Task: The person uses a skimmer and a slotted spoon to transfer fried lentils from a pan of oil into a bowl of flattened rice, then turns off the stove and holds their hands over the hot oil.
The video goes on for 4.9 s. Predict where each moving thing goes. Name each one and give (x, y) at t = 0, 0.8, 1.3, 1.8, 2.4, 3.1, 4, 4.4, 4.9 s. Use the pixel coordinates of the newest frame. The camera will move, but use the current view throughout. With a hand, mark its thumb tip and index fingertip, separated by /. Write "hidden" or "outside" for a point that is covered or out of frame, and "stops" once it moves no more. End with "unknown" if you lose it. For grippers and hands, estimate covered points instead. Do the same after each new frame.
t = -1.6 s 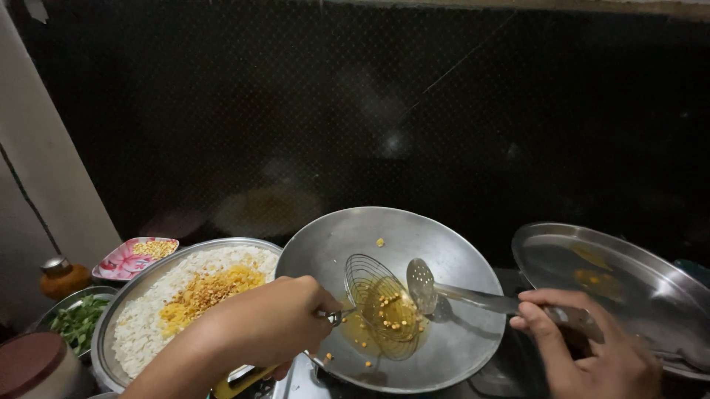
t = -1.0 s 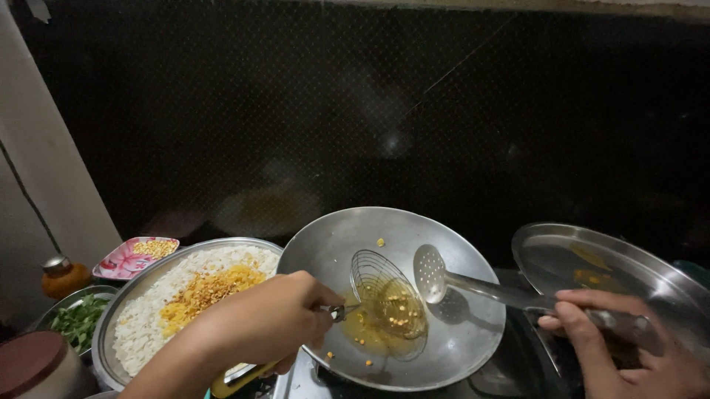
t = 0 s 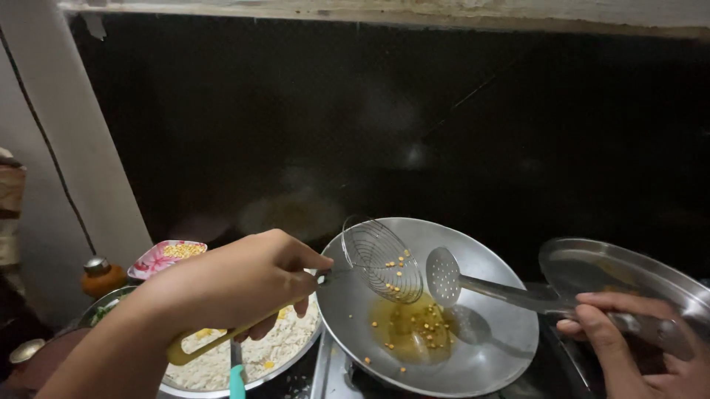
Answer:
wire skimmer with yellow handle: (361, 266) (213, 243) (202, 268) (203, 237) (284, 268) (290, 248) (243, 238) (270, 240) (315, 300)
steel slotted spoon: (532, 300) (461, 281) (443, 278) (462, 288) (461, 326) (445, 319) (447, 307) (481, 309) (531, 318)
left hand: (315, 287)/(324, 271) (166, 275)/(184, 259) (171, 302)/(178, 297) (148, 269)/(165, 251) (225, 294)/(250, 278) (233, 266)/(253, 258) (174, 258)/(193, 249) (205, 261)/(222, 253) (295, 296)/(278, 322)
right hand: (595, 303)/(594, 298) (506, 278)/(510, 275) (485, 274)/(486, 277) (514, 291)/(517, 284) (522, 328)/(519, 322) (516, 317)/(508, 317) (533, 308)/(517, 307) (587, 324)/(566, 328) (616, 321)/(611, 315)

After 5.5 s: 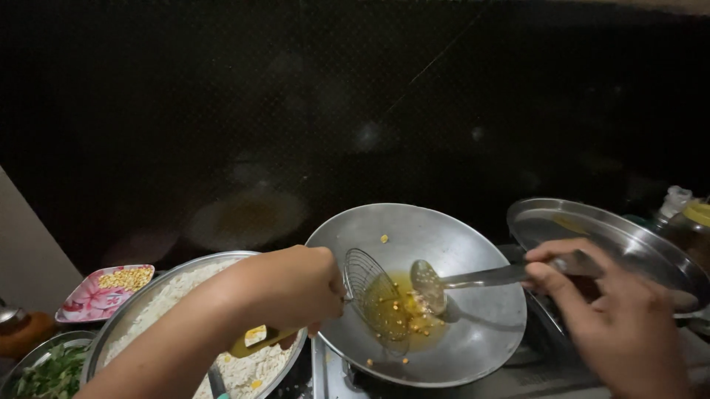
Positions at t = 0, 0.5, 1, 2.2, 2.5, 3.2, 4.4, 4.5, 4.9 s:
wire skimmer with yellow handle: (355, 295) (354, 281) (326, 277) (326, 284) (334, 293) (355, 306) (366, 310) (364, 307) (318, 296)
steel slotted spoon: (499, 276) (509, 285) (502, 326) (519, 324) (527, 278) (509, 277) (493, 276) (496, 277) (501, 276)
left hand: (330, 310)/(323, 329) (322, 295)/(336, 291) (292, 290)/(299, 278) (288, 300)/(302, 291) (291, 310)/(314, 298) (314, 329)/(329, 325) (328, 327)/(340, 324) (327, 320)/(337, 320) (272, 312)/(284, 307)
right hand: (541, 270)/(539, 266) (587, 281)/(574, 268) (613, 312)/(597, 302) (633, 306)/(618, 296) (610, 267)/(597, 262) (574, 262)/(570, 262) (536, 297)/(528, 289) (538, 295)/(530, 287) (545, 293)/(538, 286)

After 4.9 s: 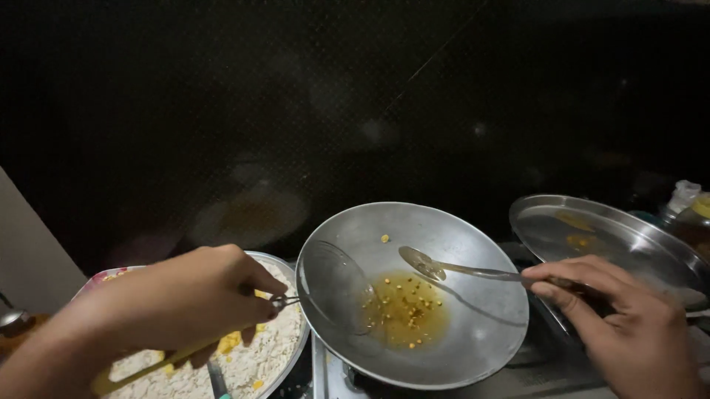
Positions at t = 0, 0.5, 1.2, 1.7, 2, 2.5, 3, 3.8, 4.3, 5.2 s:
wire skimmer with yellow handle: (311, 295) (325, 293) (369, 290) (374, 298) (380, 299) (385, 288) (346, 282) (306, 285) (304, 275) (305, 267)
steel slotted spoon: (499, 275) (504, 281) (491, 296) (521, 292) (504, 296) (535, 280) (546, 289) (529, 300) (494, 301) (497, 308)
left hand: (262, 312)/(277, 306) (303, 304)/(294, 312) (346, 311)/(347, 310) (342, 318)/(348, 307) (353, 316)/(359, 310) (351, 307)/(356, 312) (314, 316)/(317, 299) (272, 320)/(284, 308) (264, 309)/(271, 302) (277, 301)/(281, 287)
right hand: (545, 293)/(537, 285) (548, 301)/(541, 293) (537, 315)/(533, 308) (564, 308)/(559, 297) (550, 315)/(545, 305) (604, 301)/(596, 288) (626, 274)/(620, 274) (610, 279)/(603, 275) (580, 285)/(563, 280) (603, 282)/(586, 284)

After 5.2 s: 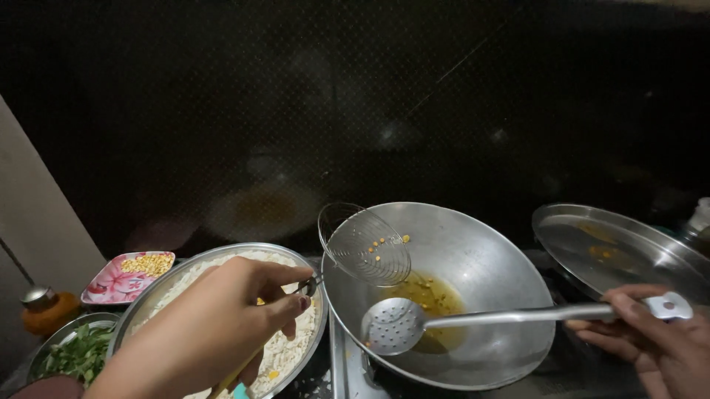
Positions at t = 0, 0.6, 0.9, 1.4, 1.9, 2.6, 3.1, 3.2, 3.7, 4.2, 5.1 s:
wire skimmer with yellow handle: (337, 266) (278, 232) (195, 251) (172, 290) (176, 288) (181, 257) (279, 268) (285, 265) (302, 269) stops
steel slotted spoon: (516, 315) (511, 243) (347, 229) (243, 295) (244, 290) (383, 217) (461, 277) (458, 281) (459, 290) (460, 308) (495, 284)
left hand: (311, 299)/(311, 285) (245, 285)/(250, 261) (175, 325)/(178, 283) (146, 360)/(155, 314) (149, 356)/(149, 315) (155, 340)/(140, 312) (233, 353)/(218, 315) (240, 352)/(225, 316) (264, 353)/(247, 318) (257, 353)/(245, 317) (265, 363)/(250, 322)
right hand: (626, 294)/(608, 295) (632, 242)/(616, 237) (396, 222)/(396, 225) (266, 313)/(266, 308) (264, 310)/(268, 301) (457, 220)/(452, 222) (509, 282)/(503, 274) (508, 292)/(502, 280) (493, 305)/(490, 296) (514, 322)/(510, 311) (560, 275)/(552, 271)

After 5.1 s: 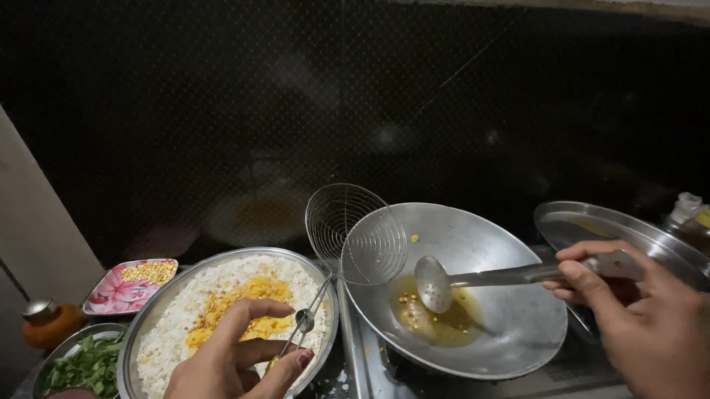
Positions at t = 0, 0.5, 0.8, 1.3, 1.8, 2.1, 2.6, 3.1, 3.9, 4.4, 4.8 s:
wire skimmer with yellow handle: (334, 269) (333, 271) (333, 271) (328, 270) (312, 264) (265, 273) (295, 299) (207, 304) (281, 295) (285, 301) (292, 306)
steel slotted spoon: (516, 275) (492, 273) (493, 281) (505, 284) (493, 269) (489, 263) (492, 249) (315, 249) (493, 276) (477, 278) (489, 273)
left hand: (304, 357)/(282, 319) (303, 354)/(282, 320) (303, 353)/(281, 320) (300, 351)/(277, 320) (281, 347)/(262, 314) (242, 346)/(217, 319) (279, 365)/(254, 334) (208, 371)/(173, 341) (262, 364)/(233, 329) (264, 369)/(237, 334) (271, 375)/(245, 339)
right hand: (578, 263)/(569, 261) (540, 261)/(540, 263) (544, 266)/(542, 266) (581, 265)/(569, 268) (576, 251)/(559, 257) (568, 247)/(551, 255) (576, 229)/(563, 237) (339, 265)/(338, 260) (548, 270)/(542, 269) (524, 265)/(523, 270) (578, 257)/(565, 260)

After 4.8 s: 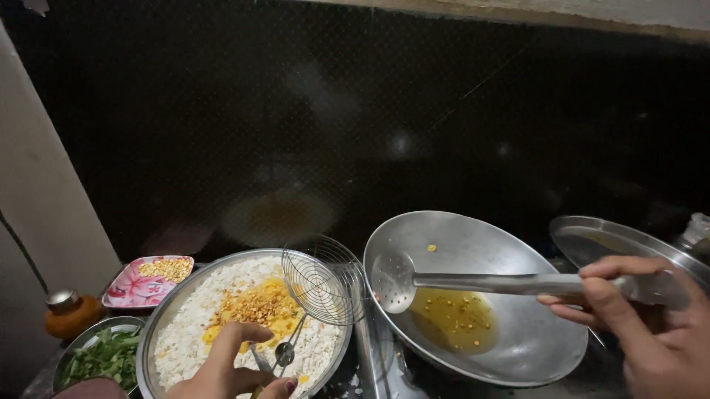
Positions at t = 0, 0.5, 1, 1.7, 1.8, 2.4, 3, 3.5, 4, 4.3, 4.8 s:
wire skimmer with yellow handle: (307, 309) (285, 310) (268, 301) (227, 292) (227, 289) (259, 304) (285, 307) stops
steel slotted spoon: (510, 284) (432, 216) (547, 241) (544, 277) (536, 275) (512, 312) (550, 348) (588, 363) (541, 325) (519, 298) (542, 262)
left hand: (286, 378)/(260, 340) (271, 375)/(236, 341) (259, 365)/(224, 327) (227, 353)/(200, 323) (228, 353)/(203, 323) (248, 360)/(223, 328) (264, 365)/(241, 331) stops
right hand: (603, 271)/(589, 274) (486, 184)/(483, 191) (610, 217)/(603, 220) (584, 266)/(585, 265) (573, 266)/(574, 268) (551, 334)/(534, 320) (629, 368)/(595, 351) (706, 385)/(672, 373) (615, 345)/(586, 332) (577, 317)/(556, 309) (592, 256)/(591, 251)

